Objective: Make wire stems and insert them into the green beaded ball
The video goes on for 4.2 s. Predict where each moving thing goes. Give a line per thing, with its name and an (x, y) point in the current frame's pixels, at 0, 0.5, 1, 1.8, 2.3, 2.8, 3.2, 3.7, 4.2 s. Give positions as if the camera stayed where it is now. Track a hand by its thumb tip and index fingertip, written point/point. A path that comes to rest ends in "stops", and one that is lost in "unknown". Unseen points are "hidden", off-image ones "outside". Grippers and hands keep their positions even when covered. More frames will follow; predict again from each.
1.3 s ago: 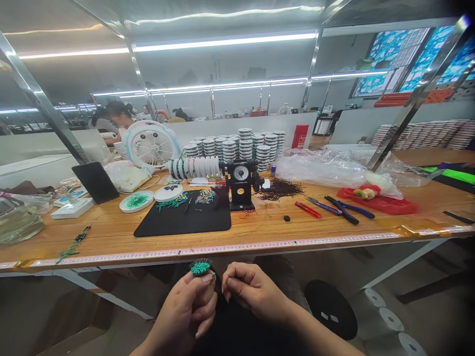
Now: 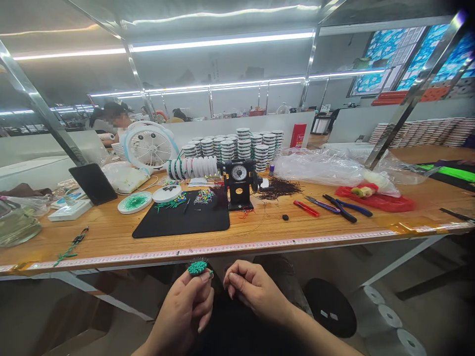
green beaded ball: (197, 268) (200, 267) (205, 275) (210, 275) (201, 271) (200, 270) (201, 270) (200, 271) (196, 267)
left hand: (212, 273)/(202, 289) (213, 272)/(206, 284) (222, 279)/(219, 285) (221, 277)/(224, 293) (214, 275)/(212, 297) (214, 274)/(208, 290) (214, 274)/(209, 290) (215, 275)/(209, 292) (211, 270)/(203, 288)
right hand: (229, 274)/(227, 286) (230, 273)/(228, 283) (220, 285)/(216, 282) (222, 272)/(223, 282) (224, 274)/(225, 279) (225, 271)/(227, 276) (226, 269)/(227, 274) (225, 271)/(227, 277) (226, 271)/(231, 277)

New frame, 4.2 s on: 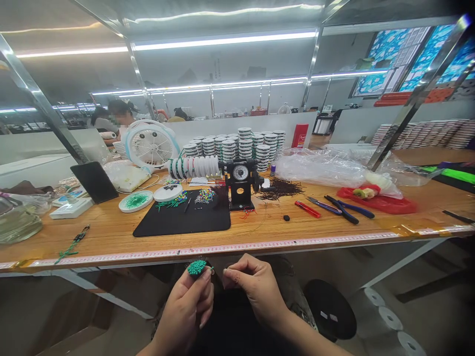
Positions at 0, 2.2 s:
green beaded ball: (197, 267) (186, 259)
left hand: (212, 270)/(203, 287) (202, 256)/(208, 249)
right hand: (227, 271)/(232, 277) (254, 291)/(262, 304)

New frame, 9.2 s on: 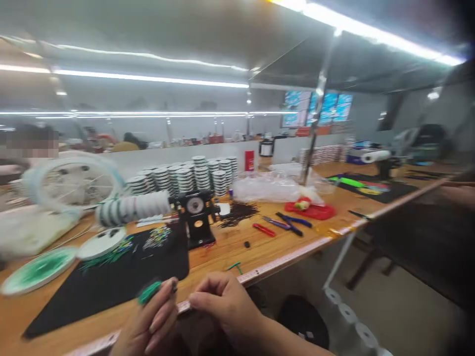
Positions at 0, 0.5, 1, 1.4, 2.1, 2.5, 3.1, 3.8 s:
green beaded ball: (149, 293) (142, 297) (140, 298) (140, 299) (144, 314) (139, 303) (155, 306) (148, 293)
left hand: (175, 283)/(176, 296) (163, 285)/(150, 319) (162, 286)/(146, 322) (162, 286)/(151, 317) (174, 298)/(177, 291) (166, 286)/(164, 306) (187, 296)/(178, 326) (166, 294)/(164, 303)
right hand: (187, 299)/(192, 306) (173, 308)/(178, 314) (172, 306)/(172, 318) (172, 306)/(175, 320) (179, 293)/(179, 317) (183, 287)/(180, 299) (169, 294)/(168, 304) (175, 301)/(173, 310)

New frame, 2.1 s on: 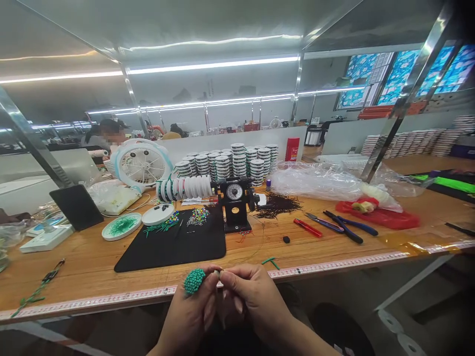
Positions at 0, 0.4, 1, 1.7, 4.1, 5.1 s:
green beaded ball: (194, 281) (190, 271) (202, 278) (197, 265) hidden hidden
left hand: (220, 276)/(220, 270) (212, 263)/(209, 280) (231, 278)/(223, 301) (212, 270)/(210, 276) unknown
right hand: (223, 272)/(222, 293) (227, 268)/(223, 278) (215, 270)/(213, 279) (220, 278)/(217, 285) unknown

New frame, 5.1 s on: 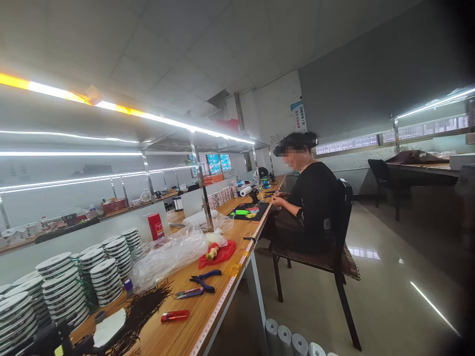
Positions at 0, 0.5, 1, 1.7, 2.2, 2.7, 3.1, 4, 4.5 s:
purple-handled needle-nose pliers: (191, 293) (191, 293) (191, 293) (191, 293) (191, 293) (191, 293) (191, 293) (186, 294) (151, 330)

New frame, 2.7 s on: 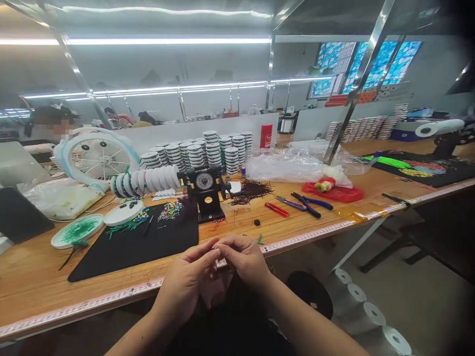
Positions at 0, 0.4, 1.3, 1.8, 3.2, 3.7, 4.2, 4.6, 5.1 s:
purple-handled needle-nose pliers: (292, 204) (292, 204) (290, 205) (267, 209) (198, 296) (294, 200) (211, 283) (206, 283) (202, 280)
thin wire stem: (220, 248) (217, 245) hidden hidden (175, 283) (167, 278) (174, 283) (177, 284) (185, 275)
left hand: (220, 250)/(221, 239) (213, 247)/(214, 254) unknown
right hand: (219, 246)/(217, 252) (222, 242)/(220, 250) (285, 201)/(288, 200) (264, 218)/(262, 222) (200, 285)/(204, 318) (287, 197)/(286, 206) (211, 272)/(209, 305) (205, 271)/(204, 302) (202, 281)/(202, 308)

